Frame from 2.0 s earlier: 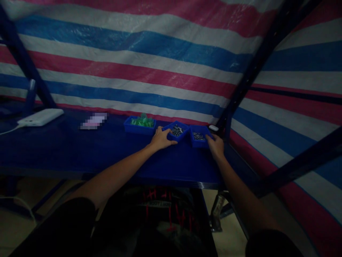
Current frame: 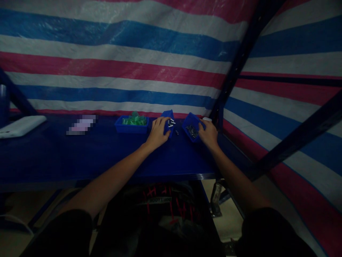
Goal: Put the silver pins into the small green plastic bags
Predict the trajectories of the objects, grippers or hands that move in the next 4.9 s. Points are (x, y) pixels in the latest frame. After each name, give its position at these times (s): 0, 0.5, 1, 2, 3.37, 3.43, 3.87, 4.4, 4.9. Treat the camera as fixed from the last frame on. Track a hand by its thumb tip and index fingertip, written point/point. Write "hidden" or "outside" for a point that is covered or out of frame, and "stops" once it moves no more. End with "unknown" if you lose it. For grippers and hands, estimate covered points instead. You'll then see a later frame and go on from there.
blue plastic tray: (168, 122) (169, 121) (168, 121) (173, 123) (166, 115) (166, 114) (170, 118) (166, 118) (163, 118)
blue plastic tray: (192, 128) (192, 127) (196, 125) (196, 123) (201, 116) (198, 118) (195, 117) (188, 119) (188, 118)
left hand: (169, 131)/(171, 120) (170, 132)/(168, 118) (171, 133)/(160, 119) (168, 136)/(166, 119) (162, 112)/(156, 105) (160, 108)/(154, 103) (169, 118)/(166, 112) (163, 123)/(163, 120) (173, 123)/(176, 118)
right hand: (200, 124)/(199, 120) (197, 125)/(195, 120) (198, 126)/(210, 121) (198, 127)/(205, 124) (206, 119)/(216, 113) (206, 118)/(217, 114) (204, 117)/(206, 117) (200, 121)/(197, 120) (193, 118)/(195, 120)

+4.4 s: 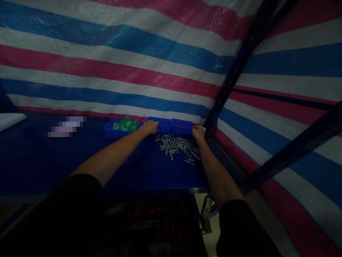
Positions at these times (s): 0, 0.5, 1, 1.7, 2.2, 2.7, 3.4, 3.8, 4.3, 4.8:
blue plastic tray: (121, 130) (121, 130) (121, 130) (121, 130) (121, 130) (121, 130) (121, 131) (114, 137) (115, 136) (119, 136)
large handful of green bags: (126, 124) (126, 124) (126, 124) (126, 124) (126, 124) (126, 124) (125, 126) (126, 125) (126, 123) (168, 121)
left hand: (156, 129)/(157, 126) (167, 130)/(170, 125) (171, 126)/(171, 125) (171, 128)/(174, 122) (173, 131)/(176, 123) (131, 122)/(128, 104) (116, 136)/(114, 109) (121, 149)/(115, 131) (120, 149)/(116, 134) (119, 146)/(116, 134)
right hand: (194, 129)/(191, 128) (187, 126)/(189, 128) (189, 122)/(190, 123) (189, 128)/(191, 128) (191, 129)/(193, 132) (191, 130)/(197, 126) (121, 124)/(136, 120) unknown

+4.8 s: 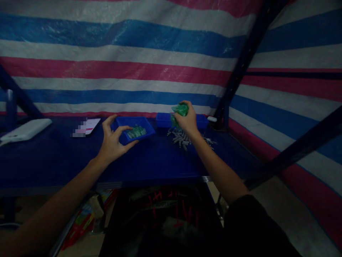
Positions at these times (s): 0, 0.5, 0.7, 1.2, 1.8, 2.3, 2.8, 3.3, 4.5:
blue plastic tray: (135, 130) (143, 131) (146, 132) (142, 136) (140, 131) (136, 127) (138, 123) (134, 125) (134, 125)
large handful of green bags: (180, 112) (175, 128) (174, 131) (177, 139) stops
small handful of green bags: (136, 132) (144, 134) (145, 134) (141, 140) (155, 123) (199, 122) (180, 124) (178, 126) hidden
left hand: (136, 139)/(132, 128) (141, 145)/(131, 123) (143, 148)/(135, 125) (143, 151)/(141, 131) (140, 144)/(133, 126) (131, 127)/(128, 123) (136, 121)/(133, 119) (160, 115)/(157, 111) (190, 146)/(188, 138)
right hand: (175, 112)/(178, 102) (174, 133)/(175, 124) (172, 138)/(172, 124) (140, 144)/(144, 128) (152, 125)/(153, 122) (194, 121)/(197, 120) (182, 126)/(179, 125) (180, 115)/(183, 108) (198, 119)/(197, 119)

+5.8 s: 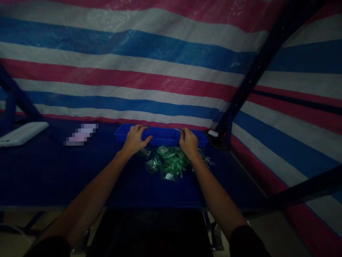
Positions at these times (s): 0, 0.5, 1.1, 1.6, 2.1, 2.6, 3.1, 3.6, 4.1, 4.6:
silver pin: (178, 130) (180, 128) (164, 133) (160, 139) (179, 131) (153, 115) hidden hidden hidden hidden
small green plastic bag: hidden hidden hidden hidden hidden hidden (166, 151) (164, 152) (160, 139) (163, 140)
left hand: (152, 136)/(149, 128) (156, 141)/(152, 130) (161, 140)/(161, 132) (159, 139)/(159, 142) (158, 143)/(158, 146) (154, 154)/(157, 150) (161, 149)/(159, 150) (160, 145)/(160, 146) (155, 133)/(158, 145) (162, 144)/(162, 143)
right hand: (181, 132)/(179, 132) (183, 130)/(181, 131) (171, 132)/(169, 138) (163, 140)/(161, 142) (184, 130)/(184, 138) (161, 118)/(159, 121) (188, 130)/(191, 128) (163, 155)/(169, 150) (166, 140)/(162, 139) (166, 135)/(163, 146)

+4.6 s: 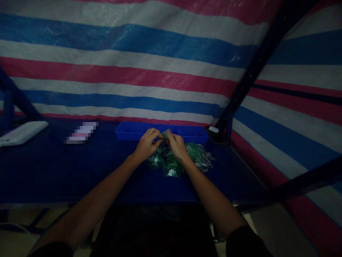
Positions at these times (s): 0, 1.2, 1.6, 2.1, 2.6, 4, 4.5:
small green plastic bag: (164, 136) (131, 132) stops
small green plastic bag: hidden (145, 146) (153, 137) (165, 130) (149, 126) (139, 131) (139, 131)
small green plastic bag: hidden hidden hidden hidden hidden (163, 149) (160, 140)
left hand: (163, 140)/(163, 139) (151, 149)/(146, 144) (156, 138)/(155, 135) (159, 134)/(160, 134) (148, 127)/(145, 125) (155, 150)/(155, 148) (158, 143)/(155, 143)
right hand: (167, 131)/(164, 142) (165, 137)/(163, 137) (159, 137)/(159, 131) (168, 136)/(168, 126) (167, 138)/(162, 134) (182, 138)/(181, 138) (162, 136)/(162, 139)

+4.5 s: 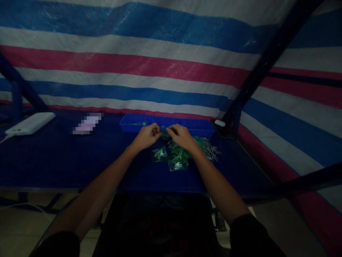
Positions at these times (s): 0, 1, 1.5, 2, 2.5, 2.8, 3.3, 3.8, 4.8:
small green plastic bag: hidden hidden hidden hidden (174, 159) (166, 126) (168, 127) (169, 129) (132, 121)
left hand: (162, 135)/(159, 135) (180, 170)/(181, 158) (173, 156)/(176, 152) (173, 149)/(175, 142) (178, 154)/(180, 152) (162, 129)/(161, 129) (164, 127)/(165, 129) (164, 131)/(167, 126) (152, 123)/(150, 122)
right hand: (167, 129)/(167, 132) (169, 135)/(169, 135) (170, 134)/(169, 134) (170, 133)/(170, 133) (170, 131)/(170, 130) (178, 117)/(173, 125) (173, 126)/(167, 123) (171, 121)/(164, 128) (179, 139)/(183, 135)

